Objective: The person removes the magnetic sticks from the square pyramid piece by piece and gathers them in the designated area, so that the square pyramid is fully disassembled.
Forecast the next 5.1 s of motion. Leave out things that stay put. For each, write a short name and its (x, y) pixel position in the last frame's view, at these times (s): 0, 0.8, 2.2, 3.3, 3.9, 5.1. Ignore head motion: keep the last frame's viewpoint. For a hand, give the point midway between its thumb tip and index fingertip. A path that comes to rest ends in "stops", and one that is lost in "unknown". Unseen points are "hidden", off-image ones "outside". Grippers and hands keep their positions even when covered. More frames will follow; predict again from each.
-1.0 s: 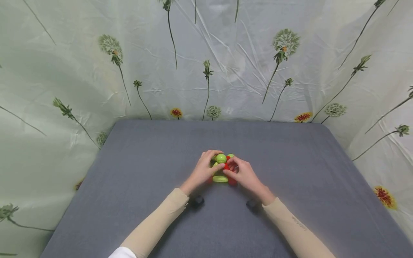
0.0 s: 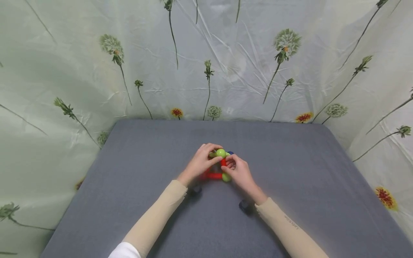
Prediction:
green magnetic ball: (221, 153) (221, 155) (218, 155) (214, 140) (217, 143) (217, 143)
green magnetic ball: (226, 176) (207, 178) (201, 180) (207, 181) stops
red magnetic ball: (203, 176) (208, 155) stops
blue magnetic ball: (230, 154) (233, 167) (227, 184) (232, 184) stops
red magnetic stick: hidden hidden hidden (213, 155) (212, 156) (184, 141)
red magnetic stick: (224, 163) (212, 169) (208, 171) (214, 171) stops
yellow-green magnetic stick: hidden (225, 163) (221, 175) (226, 174) stops
red magnetic stick: (215, 176) (206, 170) (203, 171) (207, 169) stops
red magnetic stick: hidden (220, 176) (214, 183) (220, 183) stops
left hand: (221, 153) (220, 154) (218, 155) (213, 140) (210, 151) (179, 140)
right hand: (221, 165) (224, 166) (222, 164) (229, 158) stops

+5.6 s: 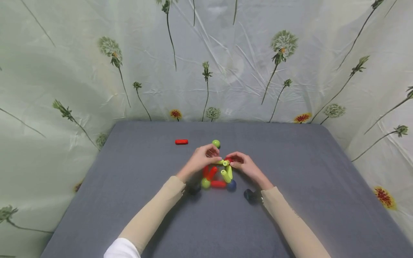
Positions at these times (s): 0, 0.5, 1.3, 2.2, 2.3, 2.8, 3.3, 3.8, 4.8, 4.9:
yellow-green magnetic stick: (225, 163) (216, 158) (181, 146) stops
red magnetic stick: (212, 173) (212, 173) (212, 173) (211, 169) (211, 169) (182, 152) (181, 149) stops
yellow-green magnetic stick: (225, 176) (225, 176) (225, 176) (225, 176) (225, 176) (225, 176) (225, 176) (224, 176) (180, 152) (180, 152)
left hand: (217, 156) (210, 157) (173, 143) (211, 169) (209, 168) (175, 150) (178, 147) (223, 174) (173, 152) (172, 152)

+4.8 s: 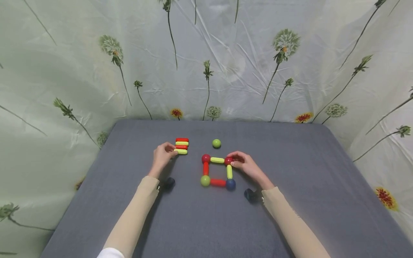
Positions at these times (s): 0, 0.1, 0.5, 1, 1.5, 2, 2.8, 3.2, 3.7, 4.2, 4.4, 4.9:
red magnetic ball: (206, 158) (206, 158) (206, 158) (206, 158) (206, 143) stops
yellow-green magnetic stick: (217, 160) (217, 160) (217, 160) (217, 160) (217, 160) (217, 161) (191, 155) (181, 154) stops
red magnetic stick: (206, 169) (206, 169) (206, 169) (206, 169) (206, 169) (206, 169) (206, 169) (206, 169) (206, 170) (190, 164) (182, 162) (180, 159)
left hand: (174, 151) (173, 151) (197, 156) (207, 160) (206, 143) (210, 154) (187, 157) (175, 154) (207, 169) (186, 164) (176, 163) (194, 171)

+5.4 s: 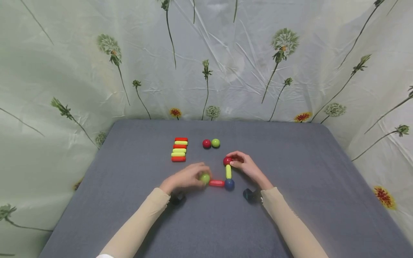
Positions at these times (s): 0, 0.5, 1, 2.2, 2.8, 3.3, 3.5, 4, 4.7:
green magnetic ball: (205, 178) (201, 148) (203, 155) stops
blue magnetic ball: (229, 184) (229, 184) (229, 184) (225, 185) (206, 174) (198, 147) stops
red magnetic stick: (217, 183) (217, 183) (218, 184) (180, 162) (179, 163) (179, 163) (179, 163) (179, 163) hidden
yellow-green magnetic stick: (228, 172) (228, 172) (228, 172) (227, 172) (218, 171) (217, 170) (218, 169) (218, 170) (197, 167)
left hand: (206, 180) (200, 147) (216, 181) (184, 164) (207, 177) (198, 146) (199, 146) (218, 171) (194, 169)

